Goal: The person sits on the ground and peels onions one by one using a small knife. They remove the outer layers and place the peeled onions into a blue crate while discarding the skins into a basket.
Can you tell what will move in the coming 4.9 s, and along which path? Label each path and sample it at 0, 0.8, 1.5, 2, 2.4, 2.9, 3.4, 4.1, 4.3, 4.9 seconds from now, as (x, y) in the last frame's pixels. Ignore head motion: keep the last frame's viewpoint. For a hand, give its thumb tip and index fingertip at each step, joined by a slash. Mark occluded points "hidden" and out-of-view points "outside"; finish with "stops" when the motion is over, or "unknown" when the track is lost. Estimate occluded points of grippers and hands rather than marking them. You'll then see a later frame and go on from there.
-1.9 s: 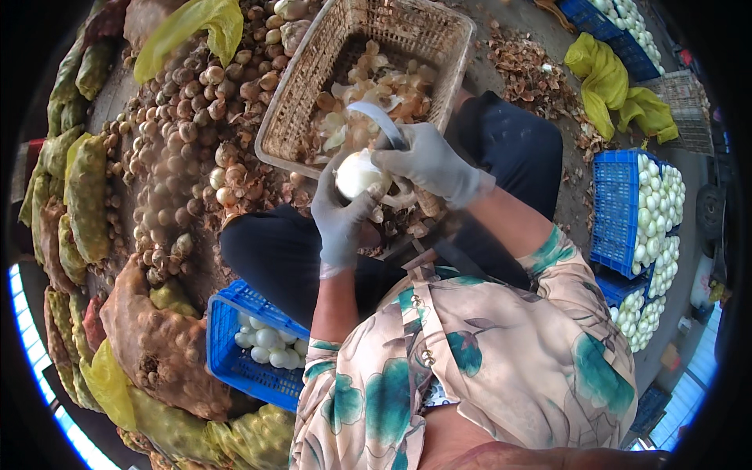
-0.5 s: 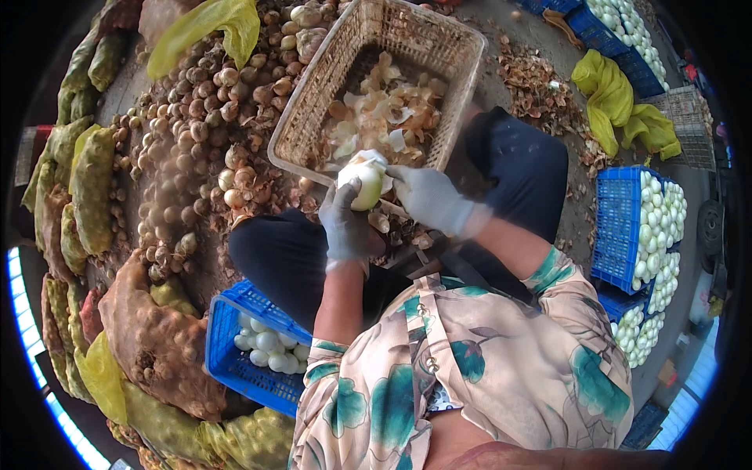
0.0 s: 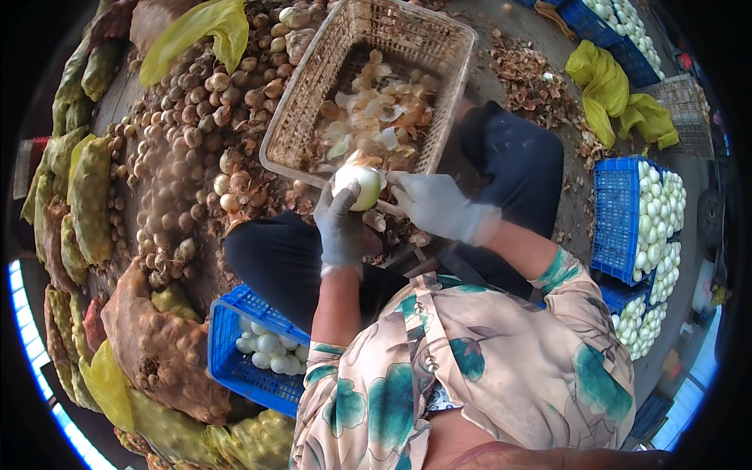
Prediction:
small curved knife with wooden handle: (385, 181) (412, 162) (419, 146) (431, 123) (388, 173) (406, 168) (405, 172) (437, 176) (395, 195) (395, 189)
white onion: (357, 186) (371, 192) (380, 198) (349, 197) (352, 197) (363, 199) (368, 198) (371, 204) stops
left hand: (352, 186)/(354, 166) (378, 202)/(363, 168) (382, 214)/(368, 163) (332, 204)/(352, 167) (338, 204)/(345, 162) (383, 204)/(350, 165) (390, 213)/(345, 161) (399, 225)/(350, 159) (391, 216)/(348, 158) (387, 219)/(349, 160)
right hand: (393, 192)/(394, 178) (401, 176)/(400, 183) (395, 158)/(391, 163) (403, 136)/(423, 130) (369, 177)/(370, 177) (382, 177)/(380, 177) (384, 188)/(389, 180) (420, 154)/(419, 168) (411, 198)/(403, 180) (412, 200)/(403, 179)

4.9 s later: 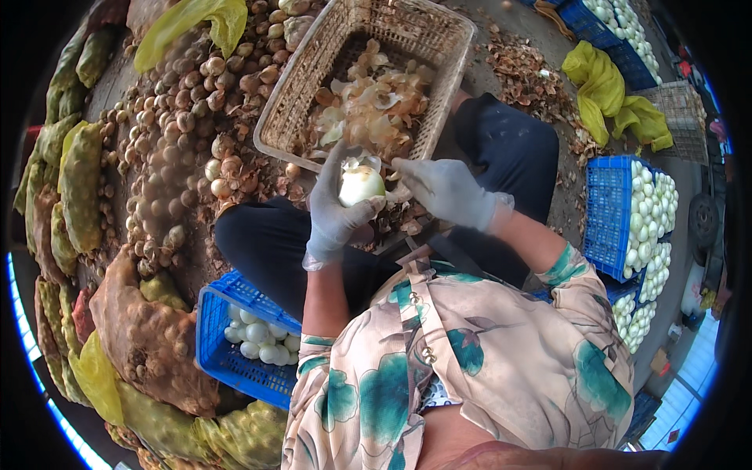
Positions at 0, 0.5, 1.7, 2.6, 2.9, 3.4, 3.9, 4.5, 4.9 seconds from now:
small curved knife with wooden handle: (390, 173) (388, 189) (416, 205) (346, 159) (383, 142) (416, 132) (405, 139) (413, 147) (404, 147)
white onion: (361, 187) (366, 190) (384, 192) (263, 232) (242, 354) hidden hidden hidden hidden
golden-skinned onion: (221, 188) (221, 188) (221, 188) (221, 188) (221, 188) (221, 188) (229, 188) (256, 159) hidden
left hand: (383, 201)/(345, 143) (387, 206)/(351, 142) (363, 175)/(363, 147) (237, 261)/(242, 211) (236, 348)/(237, 343) (219, 192)/(219, 196) (232, 181)/(227, 188) (273, 153)/(256, 161) (277, 155)/(258, 151)
right hand: (407, 184)/(398, 163) (403, 195)/(389, 170) (394, 156)/(370, 178) (328, 168)/(322, 182) (369, 145)/(364, 157) (412, 132)/(404, 142) (398, 140)/(394, 146) (405, 149)/(399, 156) (395, 151)/(393, 159)

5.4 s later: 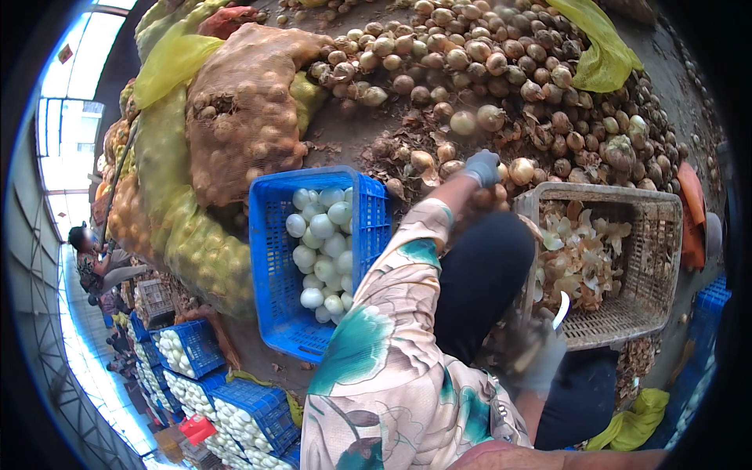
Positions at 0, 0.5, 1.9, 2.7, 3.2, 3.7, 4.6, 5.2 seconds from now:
small curved knife with wooden handle: (556, 322) (550, 323) (557, 315) (514, 305) (515, 298) (522, 289) (541, 284) (603, 345)
golden-skinned onion: hidden hidden (519, 292) (521, 289) (518, 288) (519, 286) (518, 305) (561, 343)
left hand: (499, 178)/(495, 167) (518, 196)/(504, 175) (518, 247)/(519, 253) (516, 246)/(519, 256) (519, 248)/(518, 252) (522, 245)/(522, 252) (523, 260)/(527, 266) (553, 311)/(560, 304)
right hand: (550, 317)/(545, 311) (544, 321)/(541, 313) (554, 312)/(548, 313) (508, 312)/(508, 315) (500, 308)/(511, 311) (516, 308)/(521, 304) (531, 294)/(526, 290) (606, 339)/(591, 336)

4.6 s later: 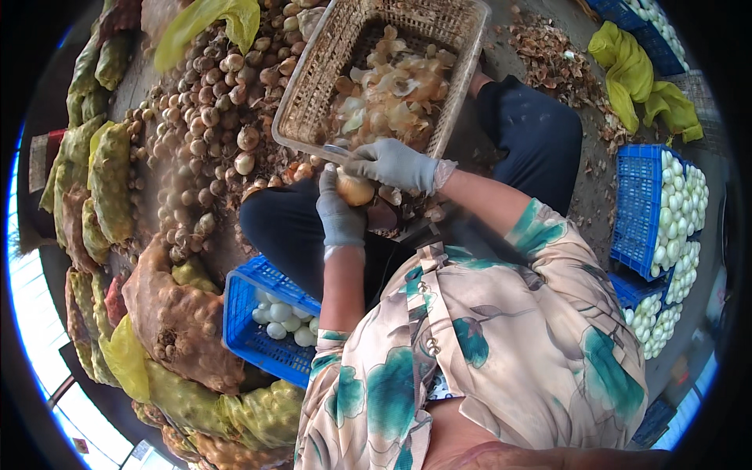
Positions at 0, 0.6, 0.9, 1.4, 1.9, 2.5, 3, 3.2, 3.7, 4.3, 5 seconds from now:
small curved knife with wooden handle: (350, 155) (430, 95) (434, 112) (406, 144) (378, 185) (371, 182) (371, 182) (368, 181) (372, 177) (379, 187) (378, 184)
golden-skinned onion: (355, 186) (377, 159) (357, 160) (369, 171) (347, 183) (350, 181) (349, 182) (347, 183) (348, 183) (355, 185) (356, 186)
left hand: (326, 167)/(344, 160) (351, 158)/(372, 140) (324, 157)/(348, 139) (342, 162)/(355, 157) (328, 177)/(332, 166) (336, 174)/(334, 165) (337, 172)/(332, 166) (329, 171)/(331, 165) (322, 173)/(333, 165) (328, 174)/(339, 169) (326, 174)/(340, 169)
right hand: (349, 169)/(359, 169) (421, 92)/(415, 110) (426, 104)/(413, 113) (387, 153)/(389, 159) (380, 195)/(386, 194) (374, 198)/(385, 193) (378, 199)/(387, 194) (378, 196)/(383, 193) (376, 192)/(384, 199) (385, 201)/(389, 196) (388, 201)/(392, 194)

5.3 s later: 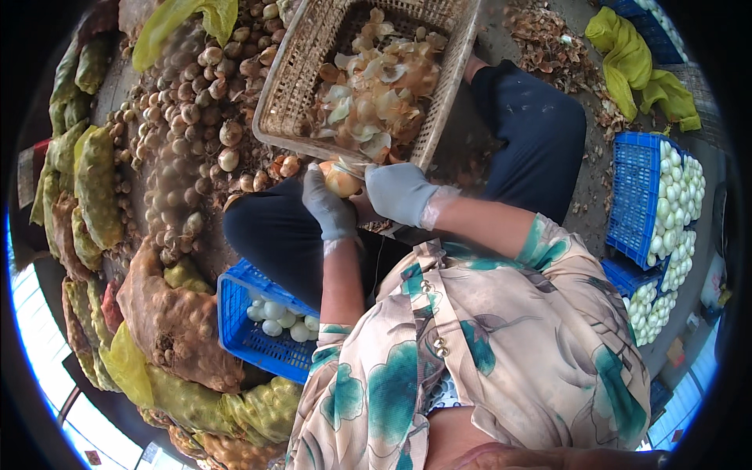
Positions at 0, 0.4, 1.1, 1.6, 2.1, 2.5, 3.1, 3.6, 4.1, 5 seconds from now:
small curved knife with wooden handle: (358, 175) (353, 171) (372, 167) (386, 153) (386, 129) (419, 105) (435, 115) (387, 147) (388, 158) (377, 174)
golden-skinned onion: (338, 179) (324, 181) (345, 181) (363, 170) (381, 177) (374, 164) (351, 172) (364, 174) (332, 174) (318, 174)
left hand: (308, 165)/(326, 156) (304, 181)/(313, 159) (311, 171)/(335, 155) (329, 164)/(350, 149) (349, 157)/(364, 153) (376, 180)/(348, 139) (385, 183)/(335, 142) (390, 183)/(347, 145) (340, 191)/(327, 145) (301, 187)/(317, 148)
right hand: (371, 192)/(376, 185) (357, 200)/(369, 189) (392, 172)/(394, 156) (397, 176)/(407, 166) (377, 152)/(395, 149) (396, 123)/(389, 130) (411, 125)/(420, 131) (368, 152)/(377, 143) (390, 160)/(396, 160) (385, 196)/(392, 186)

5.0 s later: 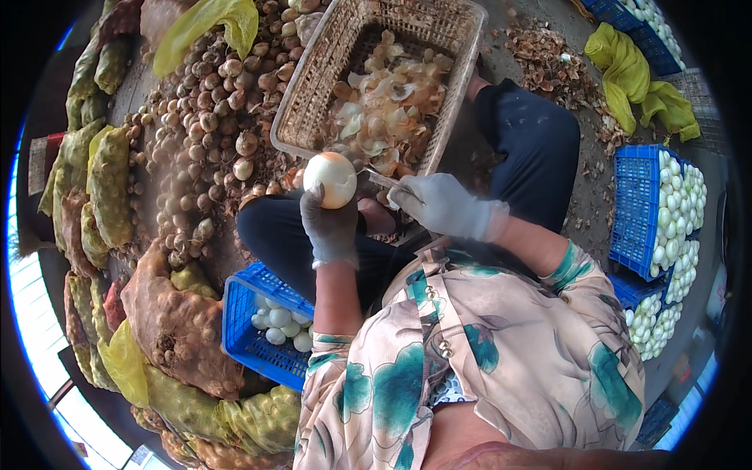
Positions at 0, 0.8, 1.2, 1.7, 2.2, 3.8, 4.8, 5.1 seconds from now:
small curved knife with wooden handle: (385, 181) (381, 160) (414, 137) (412, 133) (417, 132) (382, 195) (417, 146) (387, 200)
golden-skinned onion: (330, 180) (354, 177) (369, 180) (381, 186) (385, 198) (358, 191) stops
left hand: (315, 189)/(330, 157) (345, 182)/(357, 158) (372, 191)/(368, 157) (402, 206)/(366, 147) (413, 227)/(363, 152) (324, 183)/(358, 169) (342, 203)/(364, 176) (341, 196)/(359, 175)
right hand: (392, 201)/(398, 193) (385, 176)/(396, 172) (388, 145)/(398, 161) (389, 139)/(392, 155) (398, 148)/(402, 163) (396, 197)/(390, 167) (409, 157)/(411, 141) (401, 202)/(384, 172)

